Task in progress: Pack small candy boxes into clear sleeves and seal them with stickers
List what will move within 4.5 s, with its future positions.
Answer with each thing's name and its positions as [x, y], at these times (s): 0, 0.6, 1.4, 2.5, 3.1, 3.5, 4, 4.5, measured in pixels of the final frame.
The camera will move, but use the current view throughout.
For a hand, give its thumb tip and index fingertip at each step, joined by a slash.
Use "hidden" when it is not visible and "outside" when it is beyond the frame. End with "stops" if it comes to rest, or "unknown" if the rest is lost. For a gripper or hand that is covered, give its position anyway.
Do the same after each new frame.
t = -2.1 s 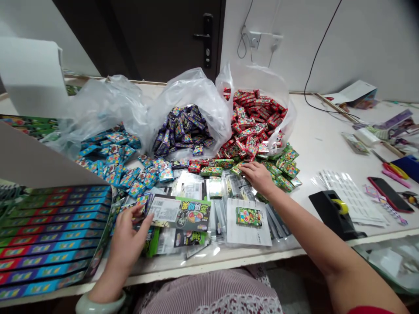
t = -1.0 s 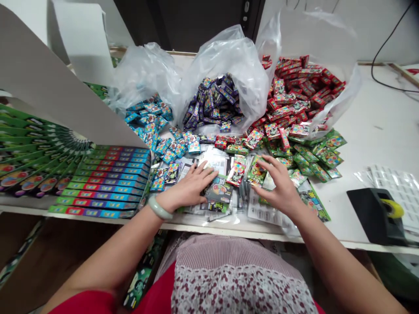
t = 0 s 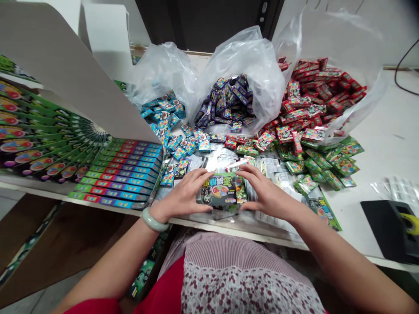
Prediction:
green and black printed candy sleeve: [216, 189] [200, 183] [197, 179] [209, 187] [198, 179] [195, 175] [191, 175] [203, 177]
small red candy box: [240, 164] [236, 166] [233, 168] [224, 183] hidden hidden hidden hidden
small purple candy box: hidden hidden hidden hidden [234, 125] [234, 126] [238, 130] [252, 148]
left hand: [210, 208]/[215, 174] [199, 200]/[195, 169] [198, 196]/[190, 166] [205, 209]/[205, 172] [195, 195]/[190, 164] [192, 192]/[185, 160] [192, 191]/[184, 160] [202, 193]/[197, 163]
right hand: [241, 207]/[236, 175] [237, 180]/[232, 174] [235, 174]/[243, 165] [233, 202]/[221, 171] [234, 129]/[233, 126] [233, 130]/[236, 131] [243, 132]/[242, 129] [247, 154]/[252, 144]

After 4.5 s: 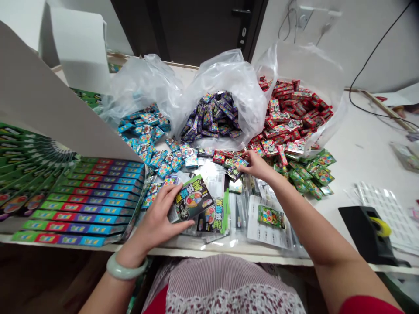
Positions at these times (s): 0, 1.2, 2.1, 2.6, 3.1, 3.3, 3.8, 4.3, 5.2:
green and black printed candy sleeve: [191, 199] [191, 203] [186, 203] [197, 211] [198, 209] [194, 204] [209, 239] [213, 246] [205, 256]
small blue candy box: hidden hidden [213, 184] [222, 206] [222, 208] hidden hidden hidden hidden
left hand: [191, 217]/[184, 184] [192, 228]/[184, 188] [187, 226]/[177, 189] [195, 236]/[190, 194] [197, 233]/[189, 192] [195, 227]/[184, 190] [199, 227]/[189, 198] [197, 207]/[195, 202] [198, 228]/[202, 229]
right hand: [236, 169]/[240, 158] [212, 197]/[202, 183] [212, 166]/[213, 167] [214, 187]/[215, 190] [208, 183]/[210, 180] [214, 200]/[209, 191] [224, 203]/[231, 187] [225, 207]/[227, 205] [222, 230]/[222, 227]

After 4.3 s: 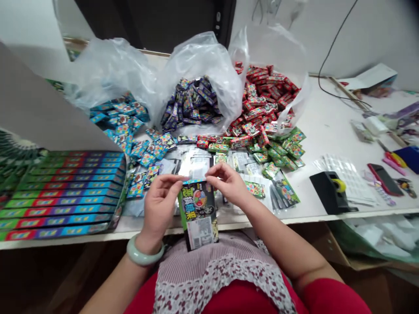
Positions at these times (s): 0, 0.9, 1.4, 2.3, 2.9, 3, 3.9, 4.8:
green and black printed candy sleeve: [198, 214] [190, 221] [196, 213] [203, 209] [197, 214] [195, 214] [172, 197] outside
left hand: [180, 183]/[179, 180] [181, 199]/[186, 199] [186, 191]/[189, 189] [194, 186]/[192, 183] [194, 188]/[192, 189] [199, 188]/[192, 188] [160, 246]/[162, 250] [55, 200]/[63, 196]
right hand: [207, 180]/[209, 178] [205, 198]/[204, 196] [215, 189]/[210, 183] [267, 174]/[269, 178] [199, 182]/[207, 184] [197, 182]/[205, 185] [184, 169]/[180, 185] [39, 178]/[7, 153]

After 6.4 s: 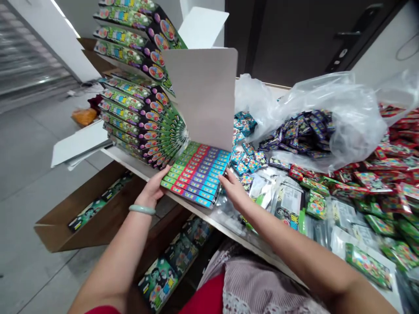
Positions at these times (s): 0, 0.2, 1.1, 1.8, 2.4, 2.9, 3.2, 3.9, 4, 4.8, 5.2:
lidded candy display box: [196, 173] [203, 173] [210, 172] [208, 179] [214, 176] stops
left hand: [173, 166]/[180, 168] [178, 167]/[184, 168] [179, 125]/[181, 127] [190, 159]/[186, 151] [195, 200]/[193, 179] [194, 202]/[193, 188] [193, 201]/[192, 187] [192, 200]/[190, 187] [193, 200]/[191, 188] [190, 204]/[188, 209] [193, 204]/[189, 210]

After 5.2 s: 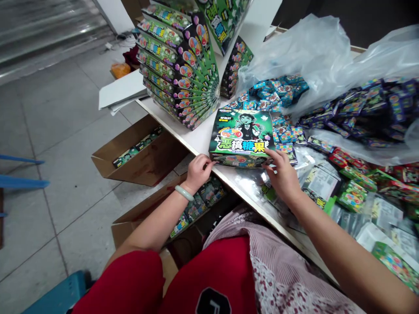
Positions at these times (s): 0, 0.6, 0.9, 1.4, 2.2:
left hand: [215, 162]/[211, 167] [215, 162]/[211, 167] [211, 161]/[209, 161] [214, 159]/[218, 147] [222, 159]/[226, 149]

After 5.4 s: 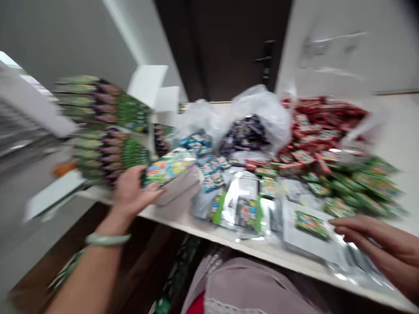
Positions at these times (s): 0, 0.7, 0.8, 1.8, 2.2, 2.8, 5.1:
lidded candy display box: [172, 174] [151, 183] [154, 182] [156, 186] [170, 187] [156, 215] hidden
left hand: [166, 178]/[156, 165] [156, 198]/[141, 181] [157, 198]/[147, 176] [163, 199]/[140, 173] [163, 207]/[145, 181] [117, 255]/[147, 239] [128, 255]/[135, 256]
right hand: [347, 231]/[336, 225] [151, 181]/[159, 171] [153, 181]/[161, 175] [158, 201]/[156, 176] [186, 189]/[187, 171] [176, 211]/[177, 185] [150, 226]/[137, 222]

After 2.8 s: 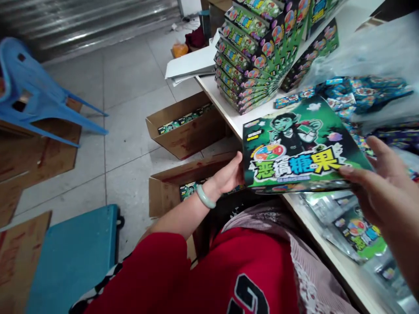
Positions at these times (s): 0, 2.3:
left hand: [242, 151]/[257, 158] [215, 150]/[216, 154]
right hand: [336, 164]/[361, 132] [241, 144]/[232, 133]

